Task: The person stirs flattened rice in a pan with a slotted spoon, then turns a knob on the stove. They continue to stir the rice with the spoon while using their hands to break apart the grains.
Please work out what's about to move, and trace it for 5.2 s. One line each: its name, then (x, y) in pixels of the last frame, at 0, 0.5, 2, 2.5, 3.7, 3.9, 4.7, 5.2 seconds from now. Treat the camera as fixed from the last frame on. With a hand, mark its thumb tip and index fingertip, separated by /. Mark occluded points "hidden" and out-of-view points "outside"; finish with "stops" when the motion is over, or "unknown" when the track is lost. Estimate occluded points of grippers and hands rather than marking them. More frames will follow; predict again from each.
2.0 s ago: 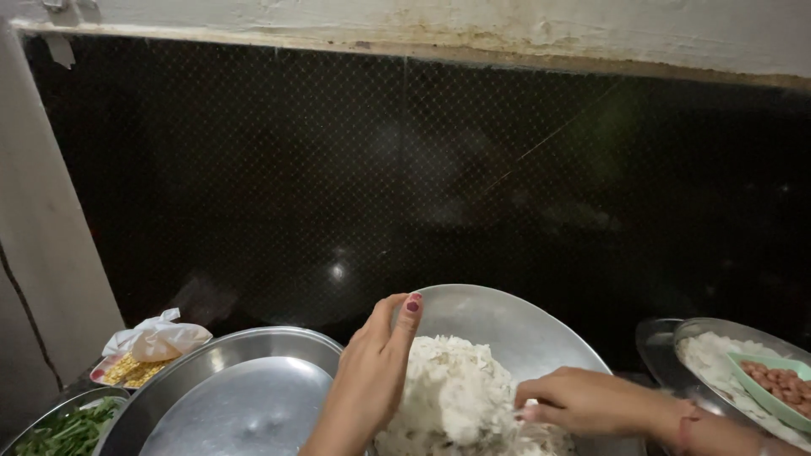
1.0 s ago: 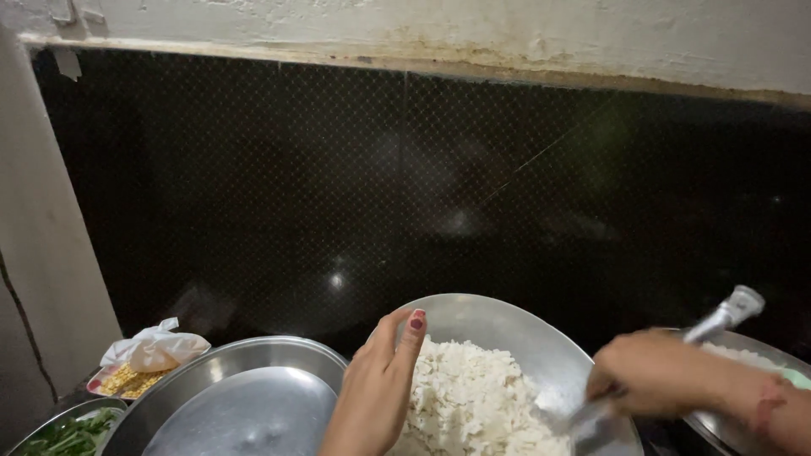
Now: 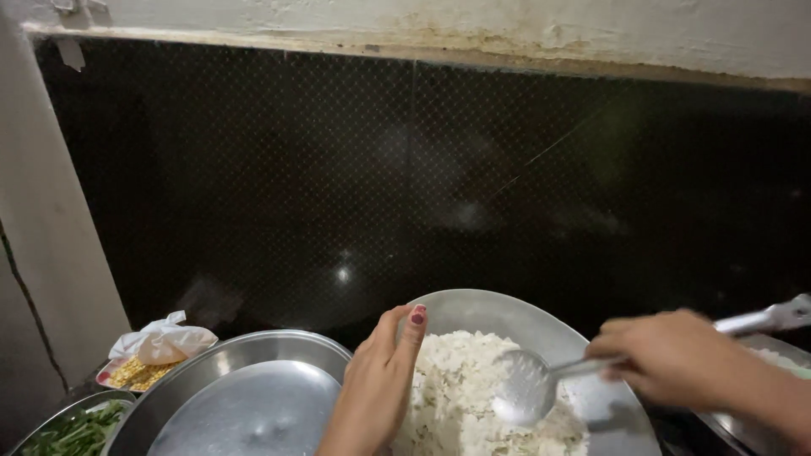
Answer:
metal slotted spoon: (634, 355) (537, 343) (652, 346) (630, 411) (629, 339) (585, 393) (643, 341) (606, 409)
right hand: (598, 380)/(595, 369) (520, 362)/(508, 347) (609, 369)/(624, 375) (582, 447)/(589, 442) (588, 366)/(569, 352) (550, 417)/(537, 407) (595, 371)/(590, 357) (571, 438)/(568, 431)

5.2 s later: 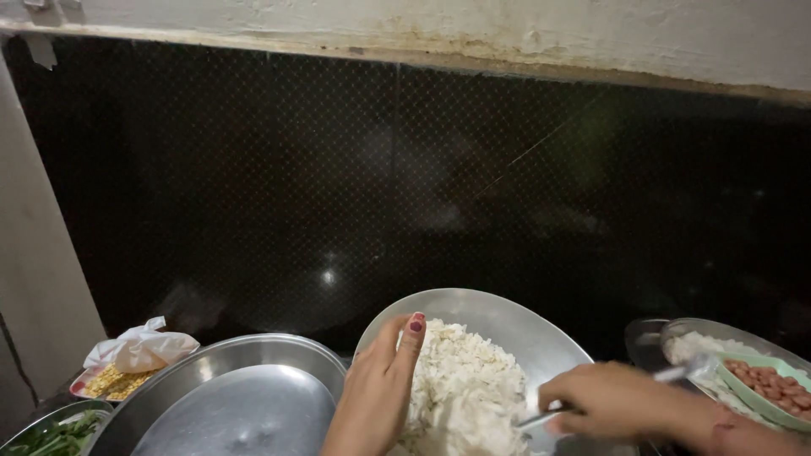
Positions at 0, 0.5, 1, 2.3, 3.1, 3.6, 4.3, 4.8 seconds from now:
metal slotted spoon: (589, 400) (563, 354) (642, 320) (578, 383) (661, 333) (543, 415) (631, 312) (516, 316)
left hand: (413, 316)/(412, 326) (412, 315)/(411, 326) (407, 318)/(406, 323) (413, 313)/(416, 330) (425, 317)/(424, 327) (425, 318)/(421, 324) (406, 315)/(406, 330) (384, 316)/(386, 330)
right hand: (556, 430)/(553, 423) (544, 351)/(557, 379) (617, 342)/(618, 337) (529, 401)/(520, 400) (633, 366)/(622, 354) (548, 418)/(548, 423) (617, 329)/(607, 317) (500, 336)/(489, 336)

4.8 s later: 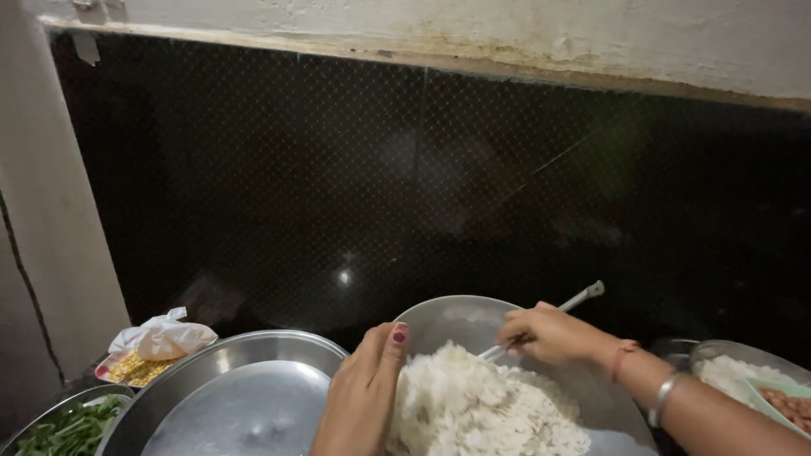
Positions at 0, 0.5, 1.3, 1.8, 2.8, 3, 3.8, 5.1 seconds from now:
metal slotted spoon: (532, 329) (628, 309) (592, 374) (683, 360) (597, 397) (611, 376) (561, 403) (575, 402)
left hand: (398, 322)/(399, 336) (417, 321)/(417, 328) (420, 317)/(424, 328) (428, 309)/(430, 325) (422, 315)/(433, 341) (423, 315)/(429, 330) (453, 331)/(447, 347) (511, 381)/(512, 380)
right hand: (515, 349)/(504, 349) (610, 327)/(586, 316) (581, 364)/(592, 391) (662, 396)/(651, 386) (584, 400)/(607, 410) (574, 371)/(581, 379) (519, 417)/(516, 424) (519, 384)/(519, 363)

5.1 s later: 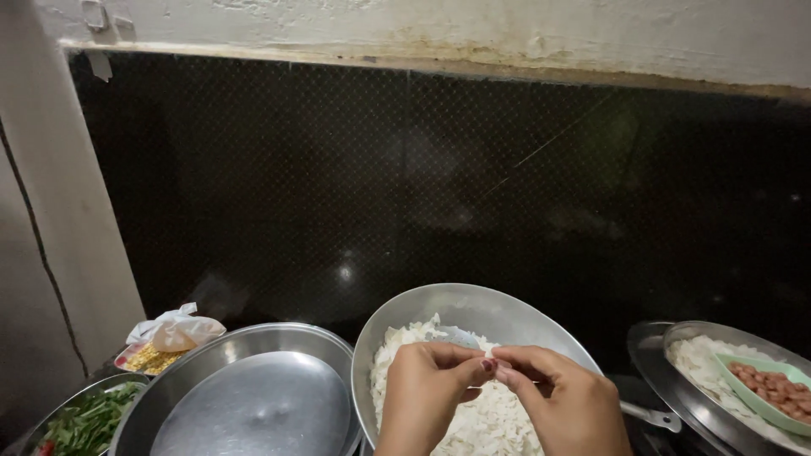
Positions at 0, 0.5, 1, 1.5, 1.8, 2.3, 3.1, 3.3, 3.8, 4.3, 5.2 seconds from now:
left hand: (488, 361)/(490, 361) (489, 358)/(491, 359) (494, 359)/(503, 372) (490, 351)/(496, 360) (497, 355)/(491, 375) (487, 356)/(488, 363) (486, 351)/(481, 362) (483, 353)/(485, 354) (462, 354)/(476, 342) (450, 352)/(460, 339) (457, 339)/(435, 346)
right hand: (497, 365)/(498, 346) (498, 368)/(495, 337) (502, 366)/(503, 357) (499, 365)/(495, 347) (506, 373)/(505, 363) (498, 360)/(496, 352) (499, 354)/(490, 345) (515, 359)/(497, 341) (499, 362)/(491, 335) (474, 350)/(481, 339) (490, 360)/(467, 352)

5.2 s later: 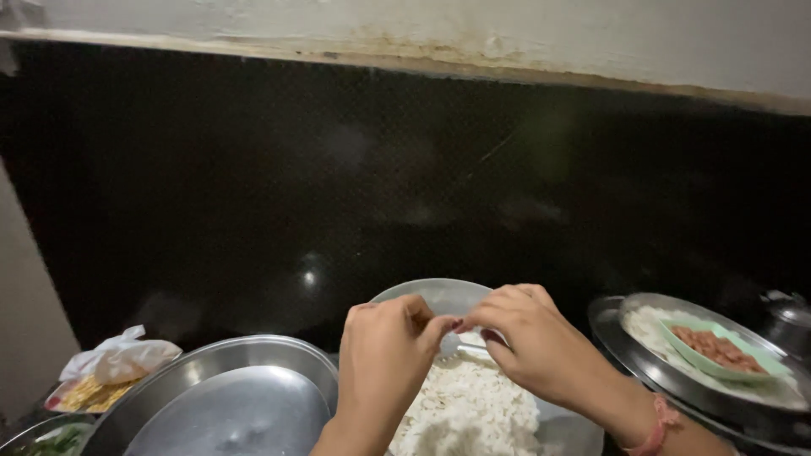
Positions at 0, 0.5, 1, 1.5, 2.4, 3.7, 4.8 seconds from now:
metal slotted spoon: (513, 357) (536, 355) (580, 285) (578, 297) (575, 314) (582, 317) (585, 270)
left hand: (456, 321)/(432, 332) (451, 305)/(430, 290) (468, 290)/(433, 285) (462, 287)/(430, 278) (443, 287)/(428, 294) (447, 298)/(434, 301) (433, 303)/(423, 314)
right hand: (488, 339)/(463, 333) (537, 363)/(528, 345) (584, 294)/(550, 279) (576, 312)/(545, 298) (552, 313)/(555, 328) (564, 321)/(563, 332) (576, 289)/(563, 286)

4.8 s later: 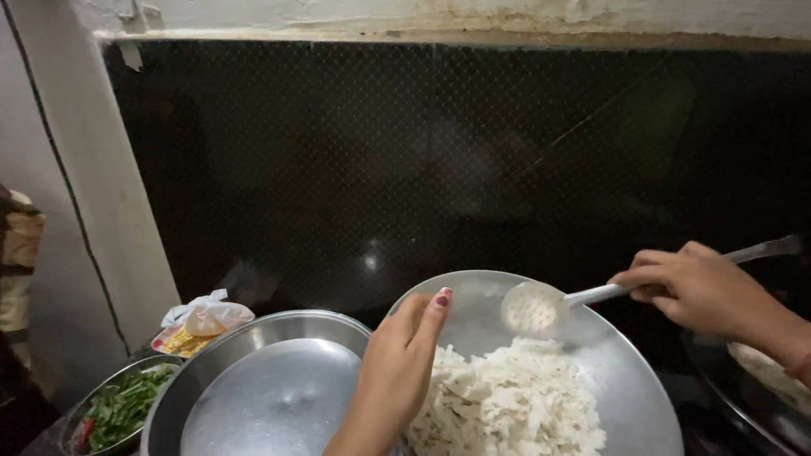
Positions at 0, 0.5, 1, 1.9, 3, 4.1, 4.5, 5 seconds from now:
metal slotted spoon: (646, 281) (619, 363) (624, 326) (592, 362) (629, 403) (529, 297) (608, 314) (576, 290)
left hand: (439, 294)/(439, 306) (446, 297)/(446, 312) (446, 298)/(445, 317) (441, 297)/(442, 313) (437, 286)/(438, 333) (398, 294)/(414, 320) (408, 293)/(425, 325) (419, 294)/(429, 317)
right hand: (631, 302)/(617, 297) (587, 386)/(580, 378) (614, 319)/(627, 341) (574, 368)/(585, 386) (615, 434)/(585, 410) (527, 314)/(503, 310) (620, 312)/(598, 315) (582, 296)/(563, 296)

